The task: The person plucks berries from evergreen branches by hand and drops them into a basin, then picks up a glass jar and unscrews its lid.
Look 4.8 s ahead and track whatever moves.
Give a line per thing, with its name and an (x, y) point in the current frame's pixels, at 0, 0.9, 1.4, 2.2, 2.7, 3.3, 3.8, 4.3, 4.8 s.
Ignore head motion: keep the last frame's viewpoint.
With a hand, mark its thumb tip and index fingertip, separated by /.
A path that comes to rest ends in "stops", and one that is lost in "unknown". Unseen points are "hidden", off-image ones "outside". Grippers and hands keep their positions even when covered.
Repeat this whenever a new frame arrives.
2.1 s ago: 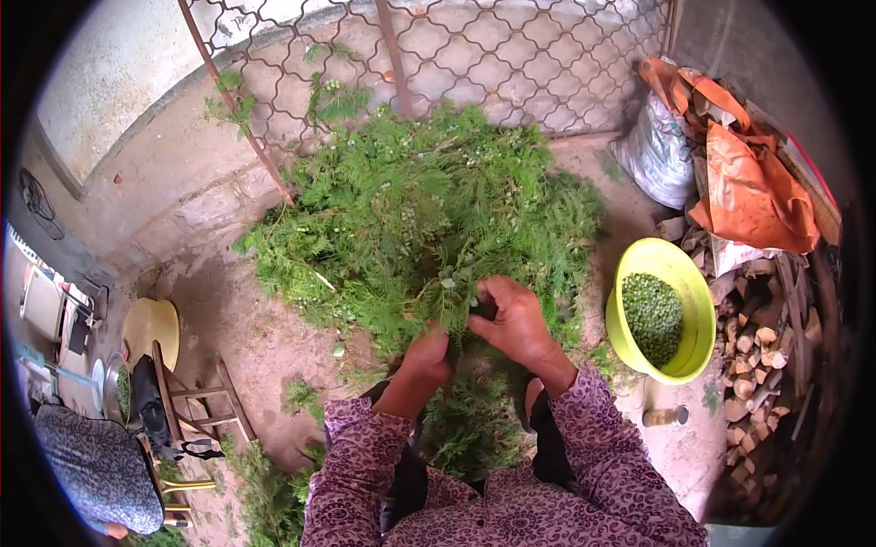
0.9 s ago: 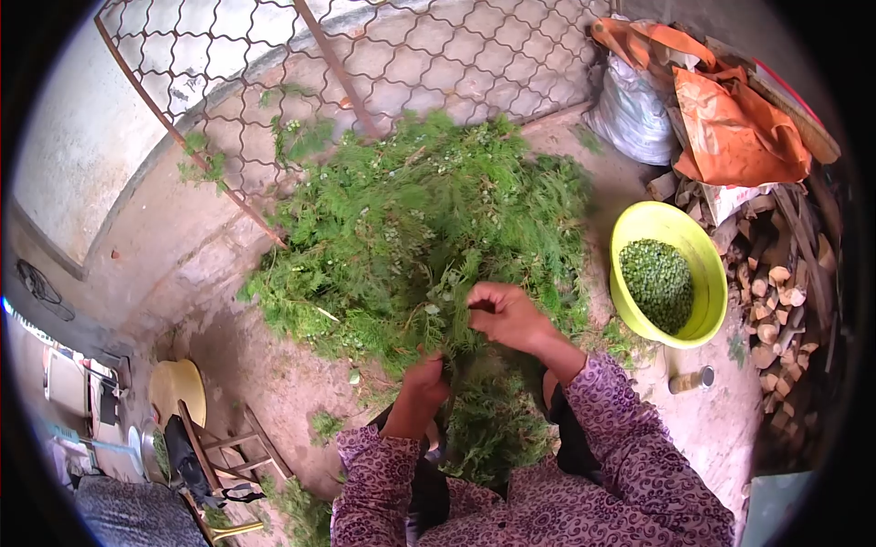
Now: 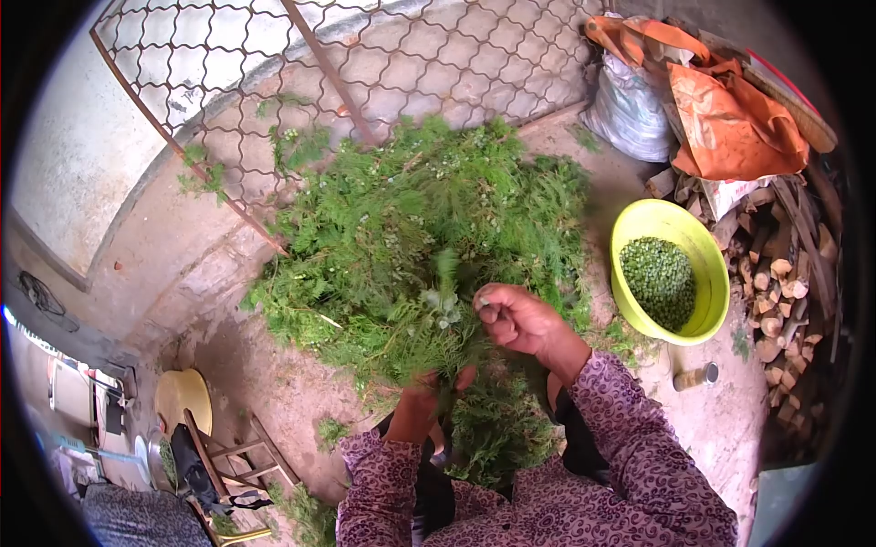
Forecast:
evergreen branch: (431, 321) (441, 324) (449, 330) (444, 329) (447, 324) (442, 327) (467, 323) (451, 323) (444, 313)
left hand: (440, 359)/(463, 354) (449, 341)/(465, 345) (439, 344)/(458, 349) (447, 344)/(460, 346) (445, 349)/(462, 352) (447, 347)/(460, 348) (452, 349)/(463, 347) (474, 359)/(470, 328) (449, 320)/(475, 310)
right hand: (485, 305)/(480, 305) (475, 297)/(476, 301) (529, 252)/(525, 261) (468, 312)/(466, 302) (510, 246)/(507, 246) (464, 326)/(458, 314) (524, 262)/(525, 258) (654, 230)/(671, 216) (470, 322)/(471, 307)

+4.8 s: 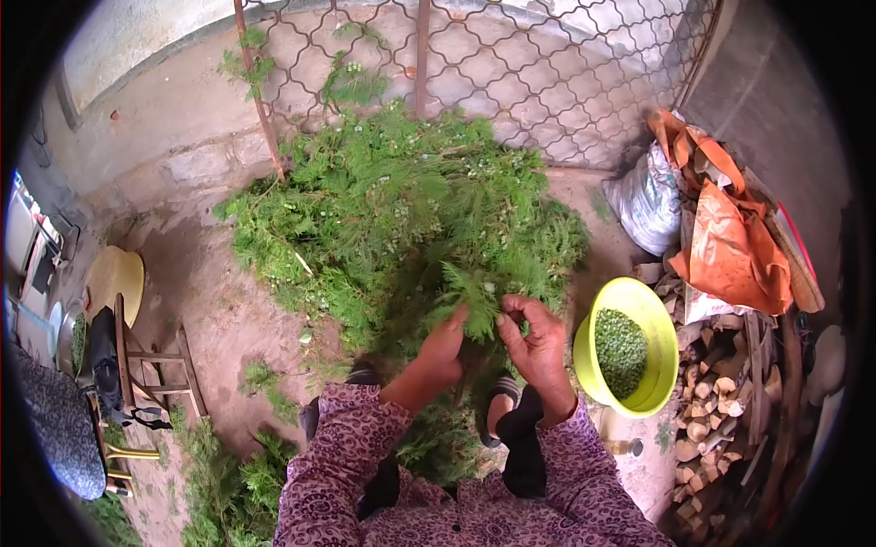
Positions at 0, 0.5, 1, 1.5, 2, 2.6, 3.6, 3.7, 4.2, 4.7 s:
evergreen branch: (471, 301) (488, 309) (485, 304) (491, 310) (476, 309) (484, 315) (487, 322) (483, 323) (482, 327) (474, 332)
left hand: (477, 309)/(498, 309) (473, 299)/(499, 306) (494, 317)/(486, 330) (479, 326)/(483, 311) (475, 331)/(467, 322) (483, 326)/(485, 319) (489, 338)/(490, 328) (481, 334)/(483, 326) (481, 337)/(487, 332) (480, 341)/(484, 336)
right hand: (501, 318)/(508, 305) (501, 330)/(504, 310) (505, 321)/(508, 310) (530, 314)/(523, 315) (599, 281)/(594, 271) (509, 319)/(504, 311) (521, 304)/(516, 302) (507, 312)/(506, 313) (498, 338)/(496, 330) (490, 342)/(493, 337)

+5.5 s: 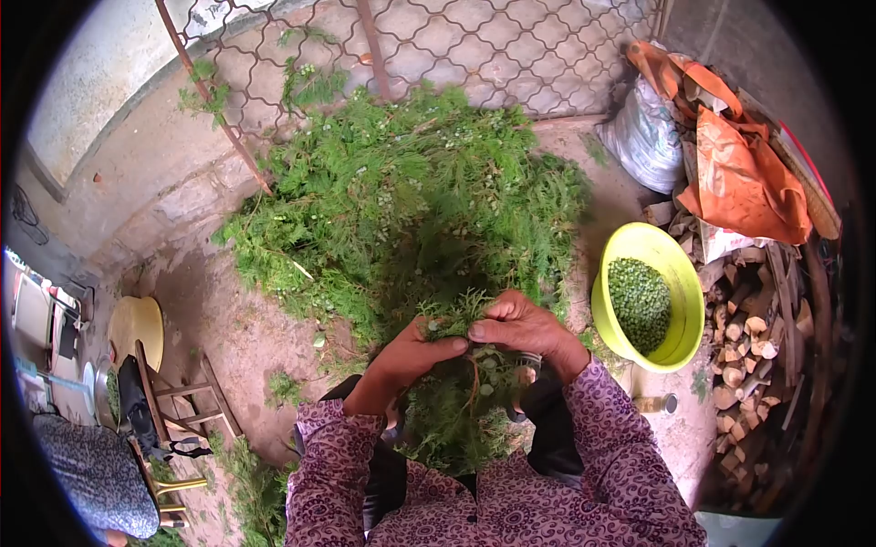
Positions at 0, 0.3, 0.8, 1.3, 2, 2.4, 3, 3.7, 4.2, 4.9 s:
evergreen branch: (463, 366) (454, 378) (453, 373) (465, 363) (477, 317) (472, 342) (473, 357) (480, 313) (478, 332) (467, 342)
left hand: (464, 340)/(475, 318) (454, 361)/(466, 338) (446, 350)/(456, 330) (456, 344)/(466, 332) (463, 319)/(469, 314) (481, 325)/(484, 320) (481, 338)/(485, 330) (464, 315)/(472, 306) (477, 338)/(482, 315) (459, 346)/(462, 325)
right hand: (472, 330)/(497, 346) (518, 306)/(516, 335) (483, 305)/(465, 297) (475, 325)/(468, 319) (639, 265)/(670, 250) (479, 318)/(481, 302) (474, 323)/(476, 318) (519, 306)/(510, 283) (495, 317)/(488, 311) (524, 280)/(511, 271)

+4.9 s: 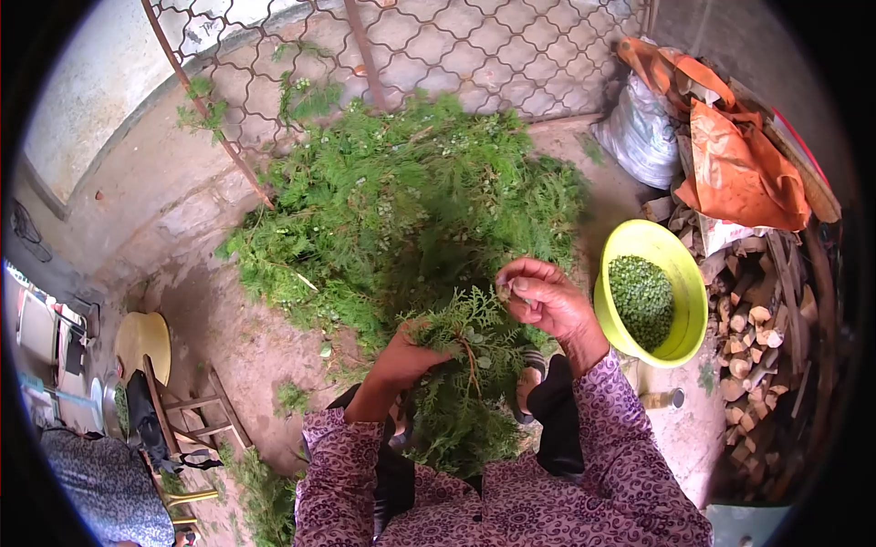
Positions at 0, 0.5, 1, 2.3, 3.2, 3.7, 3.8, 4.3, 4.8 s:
evergreen branch: (468, 345) (468, 341) (475, 327) (445, 307) (473, 317) (479, 278) (476, 281) (484, 314) (455, 296)
left hand: (460, 349)/(462, 328) (467, 346)/(470, 325) (464, 338)/(467, 318) (435, 325)/(435, 310) (469, 329)/(471, 308) (441, 300)/(418, 276) (447, 302)/(419, 264) (484, 351)/(473, 284) (454, 315)/(449, 295)
right hand: (520, 282)/(507, 274) (479, 337)/(472, 324) (504, 281)/(504, 275) (634, 245)/(663, 220) (488, 314)/(484, 301) (516, 299)/(519, 273) (509, 303)/(511, 274) (500, 296)/(490, 283) (482, 287)/(486, 267)

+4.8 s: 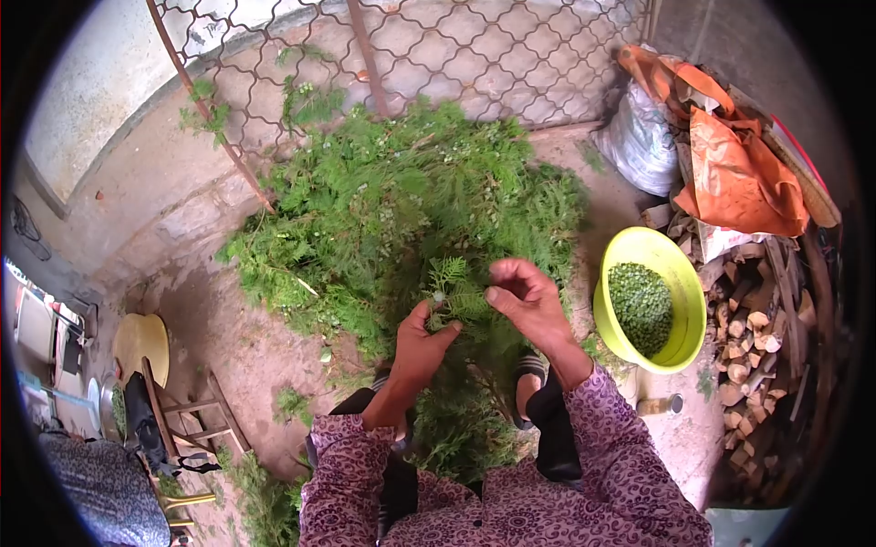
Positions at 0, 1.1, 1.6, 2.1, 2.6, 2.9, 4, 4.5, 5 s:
evergreen branch: (458, 304) (459, 343) (458, 346) (467, 358) (449, 366) (460, 372) (230, 413) hidden hidden
left hand: (458, 323)/(453, 303) (469, 335)/(470, 325) (468, 346)/(472, 338) (466, 364)/(465, 358) (460, 347)/(461, 340) (466, 354)/(469, 348) (205, 405)/(205, 391) (316, 494)/(303, 481) (388, 384)/(384, 368)
right hand: (486, 295)/(490, 275) (476, 321)/(476, 308) (472, 320)/(477, 317) (505, 289)/(499, 304) (454, 348)/(458, 334) (464, 337)/(469, 336) (656, 276)/(643, 277) (604, 262)/(597, 269) (474, 348)/(476, 344)

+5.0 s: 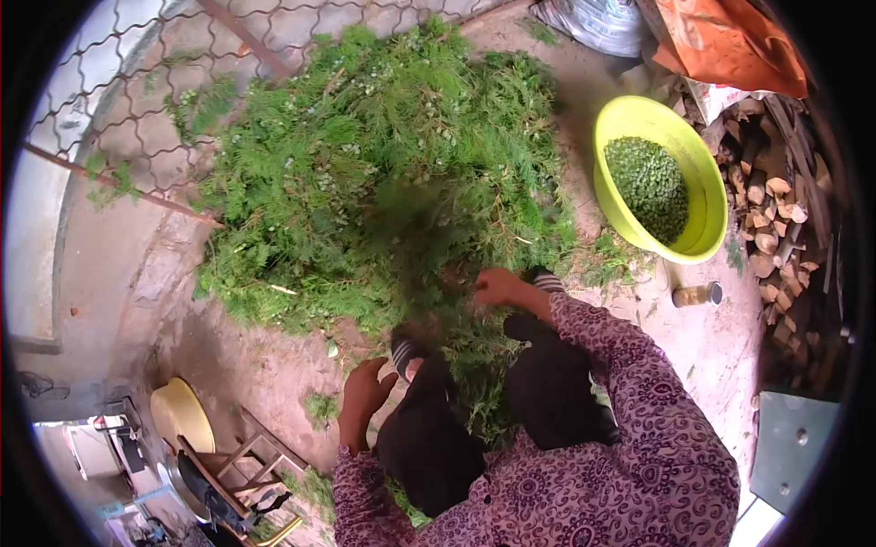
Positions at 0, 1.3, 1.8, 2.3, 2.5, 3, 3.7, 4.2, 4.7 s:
small evergreen sprig: hidden (411, 264) (426, 280) (435, 291) (448, 300) (452, 278) (462, 297) (473, 296) (488, 307)
left hand: (394, 376)/(384, 359) (406, 283)/(408, 278) (429, 298)/(434, 295) (451, 316)/(451, 315) (456, 322)/(456, 310) (460, 294)/(461, 287) (457, 304)/(462, 291) (466, 308)/(471, 299) (478, 322)/(482, 317)
right hand: (476, 296)/(478, 289) (479, 309)/(480, 313) (482, 271)/(477, 278) (458, 285)/(453, 272) (461, 295)/(458, 287) (468, 289)/(476, 296) (473, 294)/(470, 290) (480, 285)/(475, 284) (548, 200)/(540, 194)

